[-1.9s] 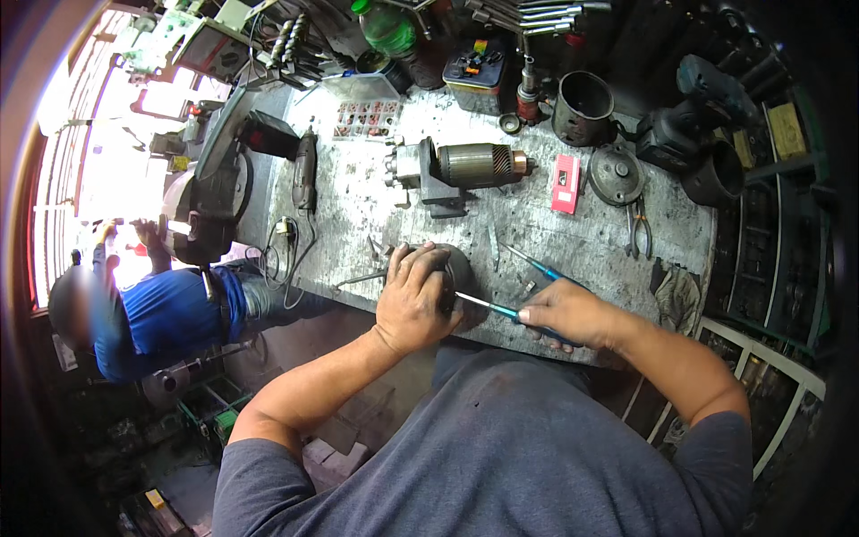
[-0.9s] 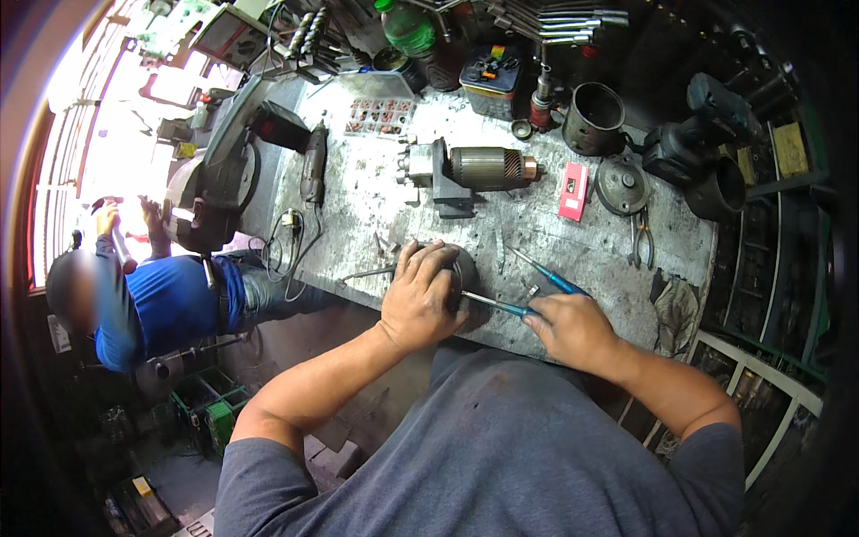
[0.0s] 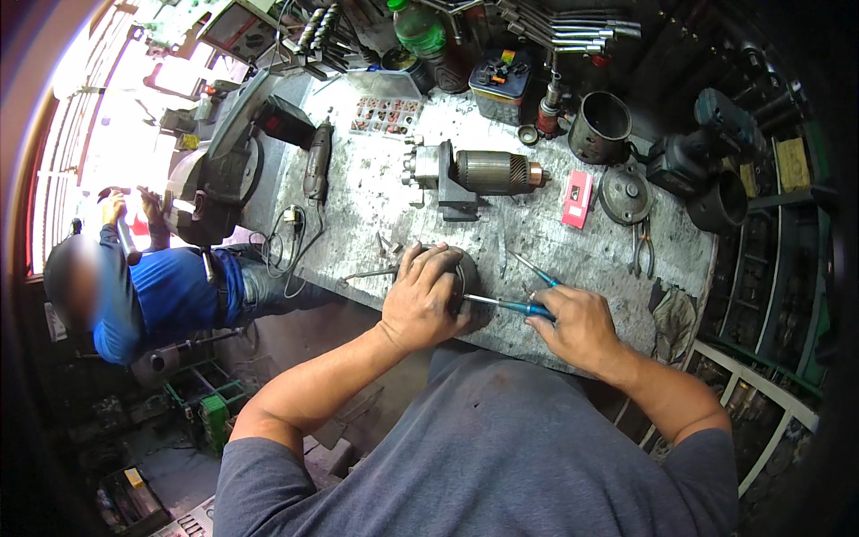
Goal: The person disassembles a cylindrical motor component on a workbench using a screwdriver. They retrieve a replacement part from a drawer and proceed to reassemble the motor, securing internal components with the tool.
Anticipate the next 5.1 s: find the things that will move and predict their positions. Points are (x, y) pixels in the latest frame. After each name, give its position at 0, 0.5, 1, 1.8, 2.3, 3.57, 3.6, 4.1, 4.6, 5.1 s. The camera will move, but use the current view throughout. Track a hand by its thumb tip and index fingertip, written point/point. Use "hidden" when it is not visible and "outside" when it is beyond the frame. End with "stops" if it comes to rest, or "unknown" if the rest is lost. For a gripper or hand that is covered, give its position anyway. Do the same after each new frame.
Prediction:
dark cylindrical motor housing: (452, 282) (442, 278) (438, 280) (438, 280) (438, 280) (487, 288) (488, 287) (482, 274) (489, 270) (488, 269)
blue-handled screwdriver: (518, 306) (514, 310) (535, 314) (449, 308) (526, 298) (571, 314) (571, 314) (564, 302) stops
left hand: (461, 304)/(453, 280) (455, 312)/(439, 273) (403, 322)/(388, 302) (360, 304)/(346, 289) (377, 324)/(361, 317) (491, 331)/(498, 265) (490, 330)/(498, 263) (490, 316)/(487, 239) (496, 310)/(499, 233) (498, 309)/(496, 232)
right hand: (532, 323)/(541, 304) (523, 330)/(535, 312) (535, 329)/(541, 314) (478, 297)/(476, 286) (528, 301)/(514, 282) (554, 296)/(554, 298) (554, 296)/(555, 299) (548, 284)/(549, 293) stops

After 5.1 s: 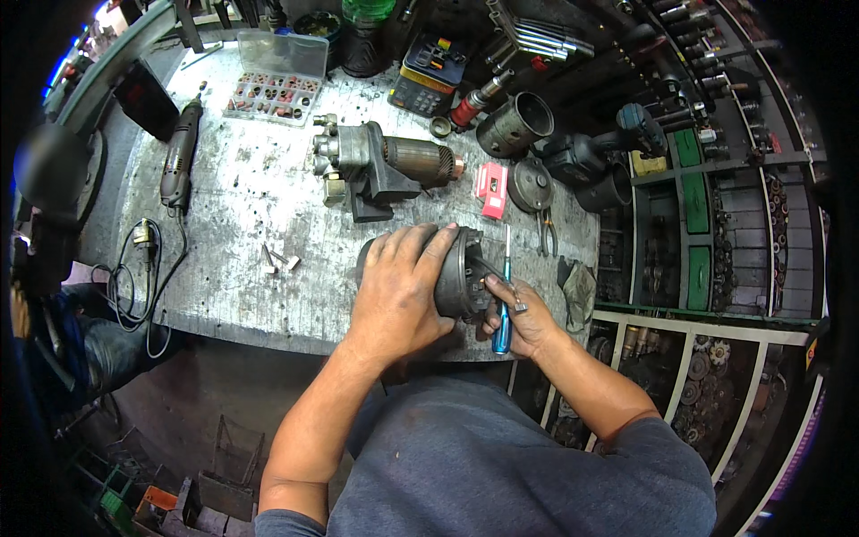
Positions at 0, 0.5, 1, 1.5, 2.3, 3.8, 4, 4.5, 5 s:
dark cylindrical motor housing: (423, 271) (423, 272) (377, 288) (399, 320) (371, 295) (381, 304) (373, 300) (366, 292) (374, 294)
blue-handled screwdriver: (505, 294) (504, 294) (477, 288) (463, 314) (460, 315) (468, 318) (467, 317) (449, 307) (463, 310)
left hand: (442, 313)/(447, 226) (439, 317)/(446, 227) (391, 320)/(328, 258) (404, 331)/(405, 272) (399, 310)/(390, 285) (408, 326)/(403, 293) (396, 314)/(387, 291) (390, 301)/(381, 289) (398, 306)/(393, 296)
right hand: (487, 274)/(486, 286) (487, 277)/(484, 288) (424, 294)/(427, 284) (446, 318)/(440, 292) (481, 334)/(473, 308) (485, 333)/(484, 315) (486, 329)/(484, 314) (474, 321)/(456, 307) (480, 322)/(476, 303)

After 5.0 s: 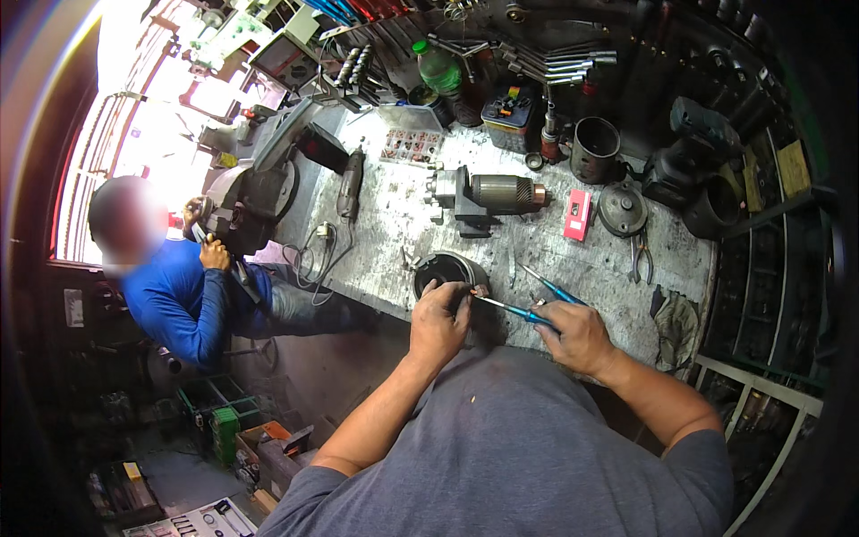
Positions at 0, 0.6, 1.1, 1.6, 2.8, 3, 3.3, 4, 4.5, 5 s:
dark cylindrical motor housing: (448, 283) (449, 282) (448, 281) (448, 282) (451, 278) (452, 278) (455, 275) (450, 280) (437, 268) (422, 293)
blue-handled screwdriver: (523, 313) (520, 317) (521, 318) (527, 321) (515, 296) (519, 301) (520, 287) (550, 334) (570, 367) (526, 394)
left hand: (468, 297)/(467, 289) (468, 297)/(466, 290) (468, 298)/(467, 288) (466, 296)/(465, 285) (474, 292)/(469, 281) (476, 290)/(471, 278) (479, 289)/(474, 276) (470, 292)/(467, 274) (454, 284)/(458, 263) (429, 298)/(443, 274)
right hand: (538, 327)/(536, 309) (534, 331)/(534, 324) (534, 326)/(536, 325) (525, 325)/(529, 329) (514, 307)/(523, 294) (512, 302)/(518, 305) (514, 296)/(522, 290) (516, 299)/(517, 309) (558, 376)/(560, 348) (505, 402)/(517, 394)

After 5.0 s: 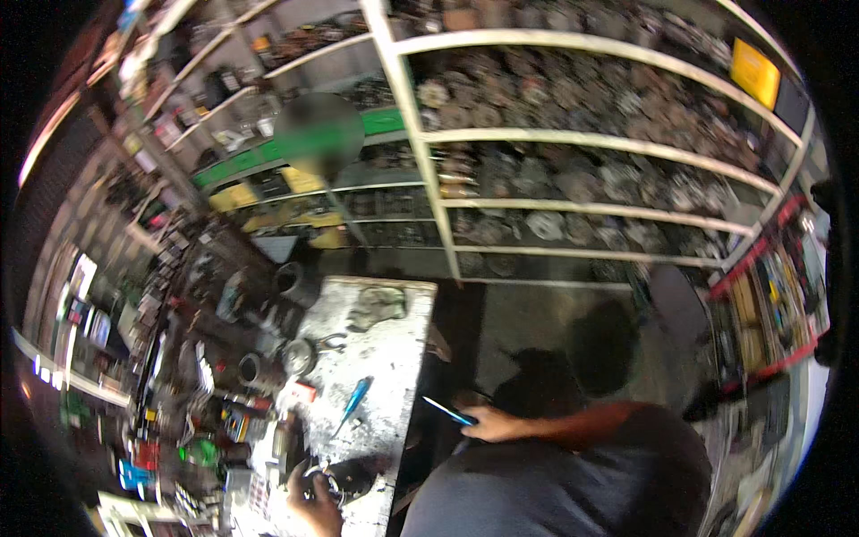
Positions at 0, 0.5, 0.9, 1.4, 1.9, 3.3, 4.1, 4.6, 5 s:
blue-handled screwdriver: (456, 415) (461, 490) (463, 534) outside outside outside outside outside outside
left hand: (323, 479)/(306, 466) outside outside outside outside/(605, 536) outside (669, 536)/outside outside (673, 533)/(671, 536)
right hand: (462, 433)/(460, 423) (476, 456)/(472, 447) (470, 519)/(464, 514) outside outside outside outside outside outside

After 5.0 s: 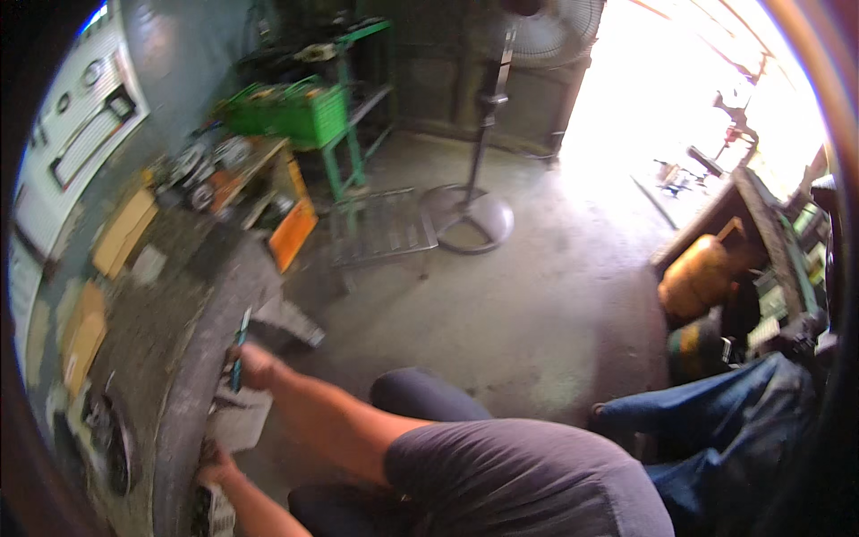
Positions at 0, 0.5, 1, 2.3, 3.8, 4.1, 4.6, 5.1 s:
blue-handled screwdriver: (240, 352) (252, 343) (251, 349) (245, 369) (272, 344) (273, 339) (318, 411) (304, 403)
white plastic drawer bin of spare parts: (239, 413) (244, 404) (240, 411) (244, 414) (256, 411) (252, 408) (262, 425) (264, 420)
left hand: (188, 462)/(193, 439) (199, 445)/(198, 428) (199, 450)/(197, 432) (198, 466)/(199, 440) (239, 441)/(255, 433) (247, 445)/(260, 439) (263, 504)/(275, 499) (267, 497)/(275, 488)
right hand: (227, 352)/(221, 351) (242, 344)/(233, 343) (241, 343)/(237, 343) (238, 379)/(244, 368) (277, 337)/(261, 337) (278, 335)/(278, 332) (317, 405)/(310, 403) (305, 398)/(302, 394)

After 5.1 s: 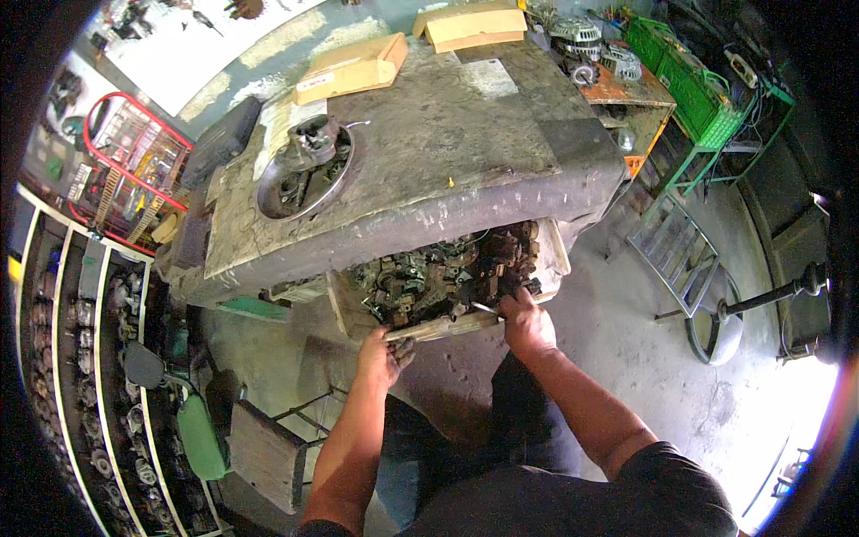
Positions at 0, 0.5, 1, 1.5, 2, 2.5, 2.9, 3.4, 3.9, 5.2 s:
blue-handled screwdriver: (499, 311) (515, 312) (529, 370) (524, 360) (524, 355) (521, 352) (522, 352) (520, 352) (521, 353) (520, 359)
white plastic drawer bin of spare parts: (450, 279) (444, 289) (452, 312) (448, 308) (452, 306) (449, 309) (461, 307) (463, 308) stops
round metal plate with finned regulator: hidden hidden hidden hidden hidden (419, 328) (367, 293) (361, 304) (356, 321) (361, 327)
left hand: (381, 327)/(395, 328) (392, 329)/(402, 330) (406, 383)/(420, 391) (421, 326)/(414, 310) (415, 333)/(409, 315) (412, 339)/(410, 314) (350, 311)/(349, 292) (350, 311)/(365, 298) (344, 319)/(390, 306) (349, 326)/(390, 311)
right hand: (505, 311)/(506, 304) (528, 327)/(520, 316) (541, 381)/(533, 366) (532, 374)/(527, 363) (530, 369)/(530, 356) (527, 366)/(529, 354) (524, 364)/(527, 351) (526, 369)/(527, 352) (528, 366)/(526, 349) (529, 374)/(527, 359)

